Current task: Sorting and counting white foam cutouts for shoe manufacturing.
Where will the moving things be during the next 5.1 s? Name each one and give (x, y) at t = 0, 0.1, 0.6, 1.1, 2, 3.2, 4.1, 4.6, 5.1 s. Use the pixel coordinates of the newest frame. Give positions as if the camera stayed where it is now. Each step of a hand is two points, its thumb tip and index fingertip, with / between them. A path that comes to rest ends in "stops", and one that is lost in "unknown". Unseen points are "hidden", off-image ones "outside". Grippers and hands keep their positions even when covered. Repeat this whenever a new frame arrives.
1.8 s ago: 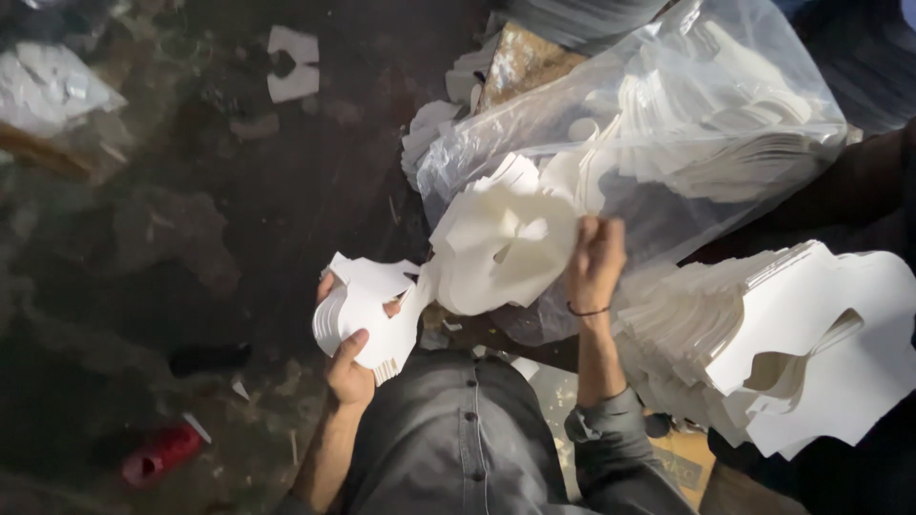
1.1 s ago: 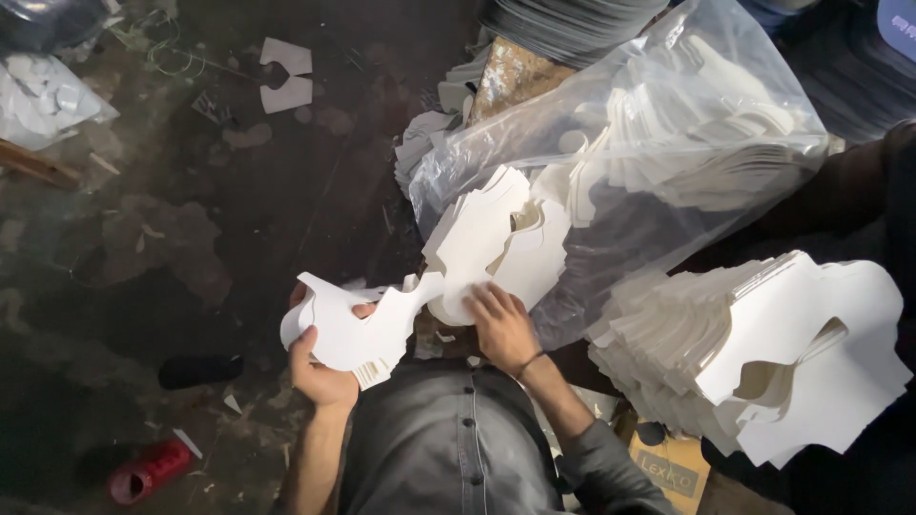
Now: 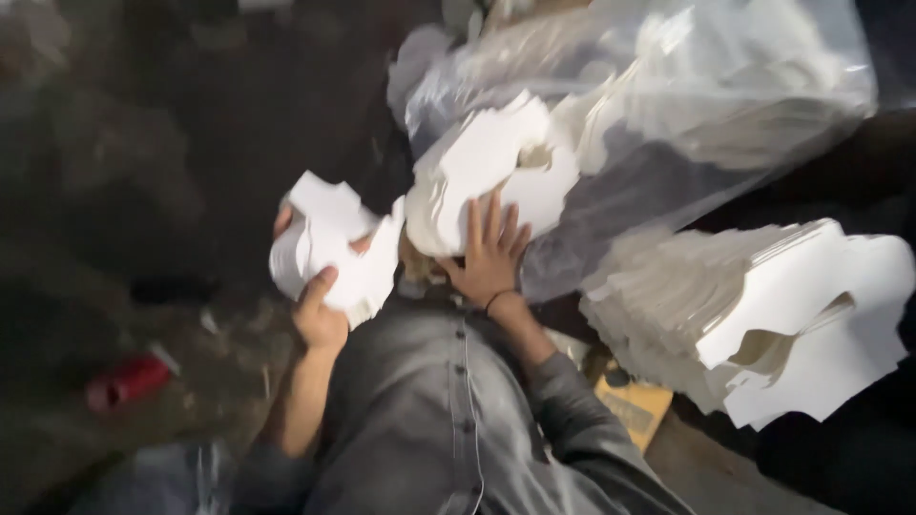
bundle of white foam cutouts: (336, 250) (343, 252) (347, 260) (369, 247) (359, 236) (377, 248) (356, 227) (352, 230) (359, 227)
left hand: (329, 275)/(316, 242) (332, 276)/(302, 223) (335, 269)/(325, 240) (361, 262)/(336, 204) (368, 263)/(338, 201) (374, 287)/(364, 205) (343, 257)/(334, 194) (321, 254)/(313, 187) (347, 256)/(344, 196)
right hand: (449, 258)/(476, 199) (436, 268)/(476, 214) (432, 242)/(470, 189) (448, 259)/(489, 204) (638, 215)/(625, 197) (392, 259)/(399, 235) (449, 245)/(450, 231) (578, 224)/(572, 199) (473, 238)/(469, 220)

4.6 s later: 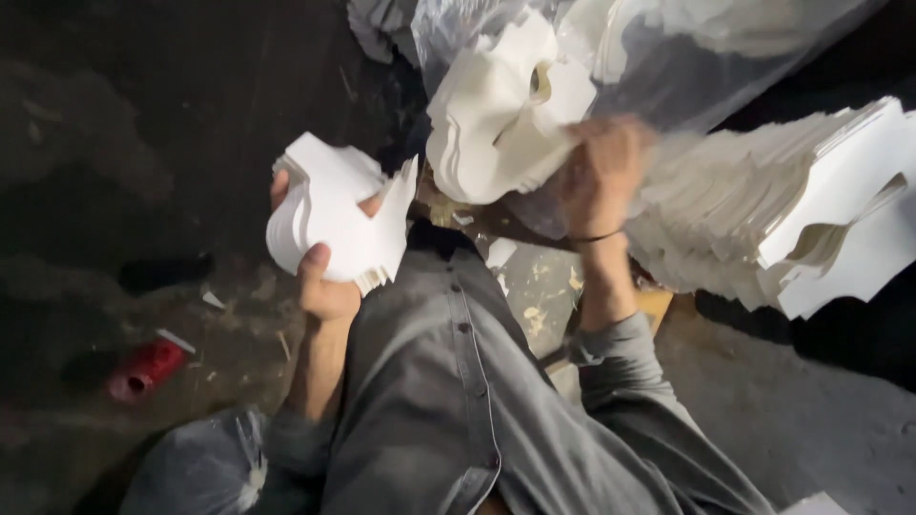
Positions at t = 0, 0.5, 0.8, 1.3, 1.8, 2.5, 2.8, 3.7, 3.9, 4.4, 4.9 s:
bundle of white foam cutouts: (341, 215) (347, 209) (352, 203) (367, 208) (359, 225) (369, 226) (371, 225) (350, 207) (350, 211) (344, 215) (358, 197)
left hand: (315, 250)/(284, 175) (343, 245)/(321, 177) (344, 247)/(305, 182) (366, 246)/(342, 199) (349, 253)/(323, 184) (358, 256)/(338, 187) (365, 257)/(339, 188) (330, 246)/(305, 171) (349, 243)/(306, 166) (337, 249)/(302, 182) (360, 246)/(320, 171)
right hand: (581, 158)/(571, 131) (470, 194)/(461, 175) (506, 173)/(492, 158) (512, 177)/(511, 154) (485, 193)/(485, 168) (607, 131)/(593, 117) (440, 254)/(410, 232) (630, 134)/(627, 135) (625, 159)/(621, 132) (489, 207)/(498, 159) (393, 291)/(375, 251)

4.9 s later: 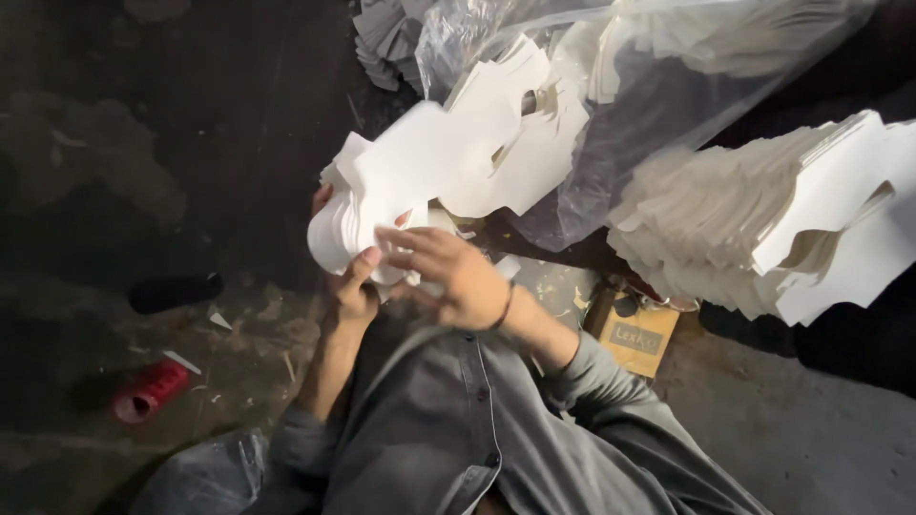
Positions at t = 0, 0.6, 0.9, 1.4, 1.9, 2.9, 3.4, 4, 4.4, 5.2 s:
bundle of white foam cutouts: (369, 207) (345, 234) (390, 230) (350, 256) (363, 247) (362, 229) (368, 236) (369, 231) (369, 233) (377, 236)
left hand: (370, 253)/(333, 183) (333, 260)/(296, 200) (383, 272)/(376, 247) (342, 274)/(311, 222) (366, 277)/(332, 211) (362, 253)/(327, 191) (356, 269)/(335, 206) (371, 261)/(341, 198) (372, 261)/(339, 196) (374, 268)/(342, 197)
right hand: (401, 297)/(386, 257) (588, 157)/(576, 146) (403, 268)/(394, 233) (485, 207)/(481, 193) (493, 211)/(475, 199) (603, 171)/(620, 131) (457, 242)/(447, 201) (456, 248)/(450, 228) (482, 234)/(488, 196) (583, 158)/(578, 164)

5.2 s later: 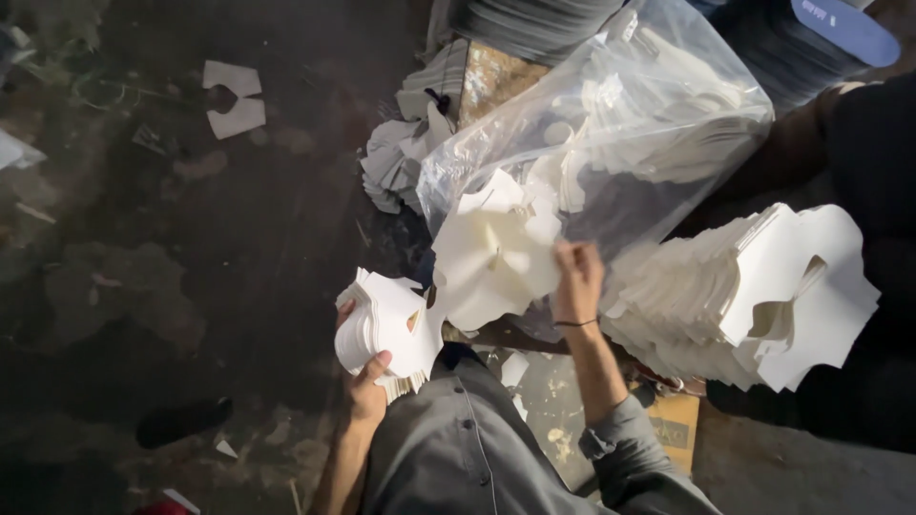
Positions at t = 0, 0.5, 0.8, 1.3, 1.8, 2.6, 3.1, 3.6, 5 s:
bundle of white foam cutouts: (386, 329) (384, 318) (378, 331) (382, 326) (377, 334) (373, 334) (383, 304) (372, 333) (480, 398)
left hand: (385, 358)/(355, 297) (378, 349)/(359, 297) (360, 355)/(341, 305) (379, 351)/(353, 296) (374, 369)/(354, 308) (369, 358)/(341, 306) (382, 360)/(357, 302) (362, 352)/(364, 316) (457, 473)/(503, 374)
right hand: (561, 247)/(558, 252) (402, 398)/(395, 336) (457, 325)/(464, 278) (506, 290)/(507, 265) (440, 303)/(442, 262) (525, 282)/(519, 268) (403, 373)/(390, 336) (576, 265)/(564, 241) (499, 393)/(490, 347)

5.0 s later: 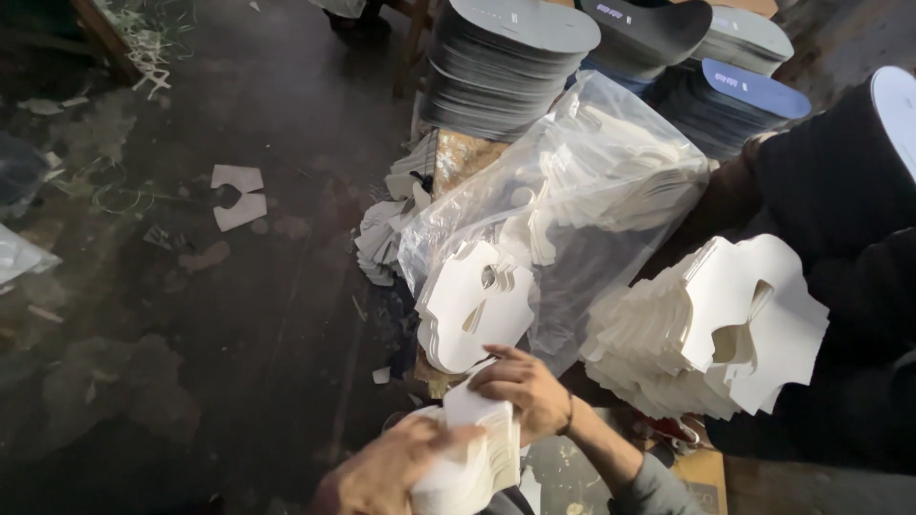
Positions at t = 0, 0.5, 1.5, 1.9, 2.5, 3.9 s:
bundle of white foam cutouts: (469, 451) (490, 370) (587, 354) (718, 336) (775, 328) (733, 352)
left hand: outside/(486, 421) (400, 352)/(410, 304) (512, 305)/(529, 252) (715, 292)/(679, 279) (711, 359)/(718, 251) (427, 330)/(402, 289)
right hand: (489, 444)/(475, 398) (526, 374)/(555, 326) (615, 400)/(643, 348) (772, 377)/(759, 364) (753, 369)/(864, 356) (453, 397)/(454, 359)

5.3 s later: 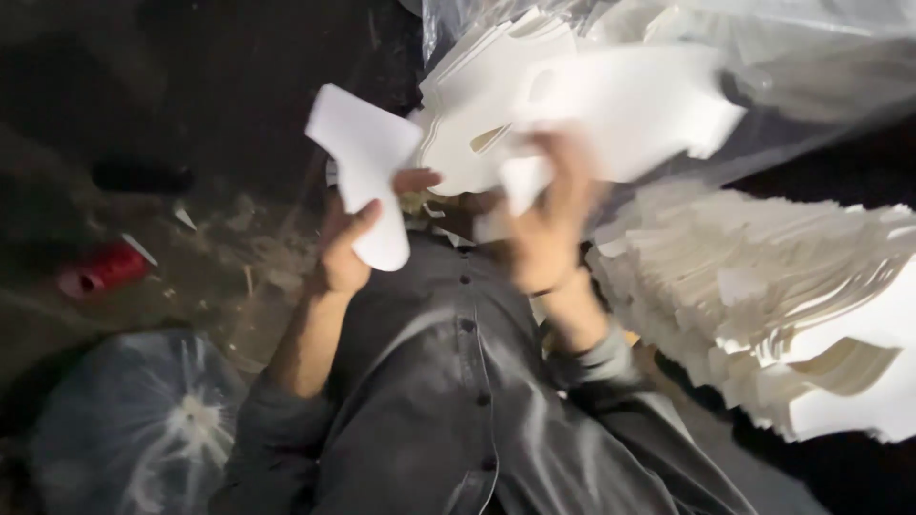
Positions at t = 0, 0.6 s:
small bunch of white foam cutouts: (366, 169) (325, 226)
left hand: (373, 204)/(406, 154) (318, 247)/(360, 205)
right hand: (501, 192)/(544, 139) (479, 181)/(478, 153)

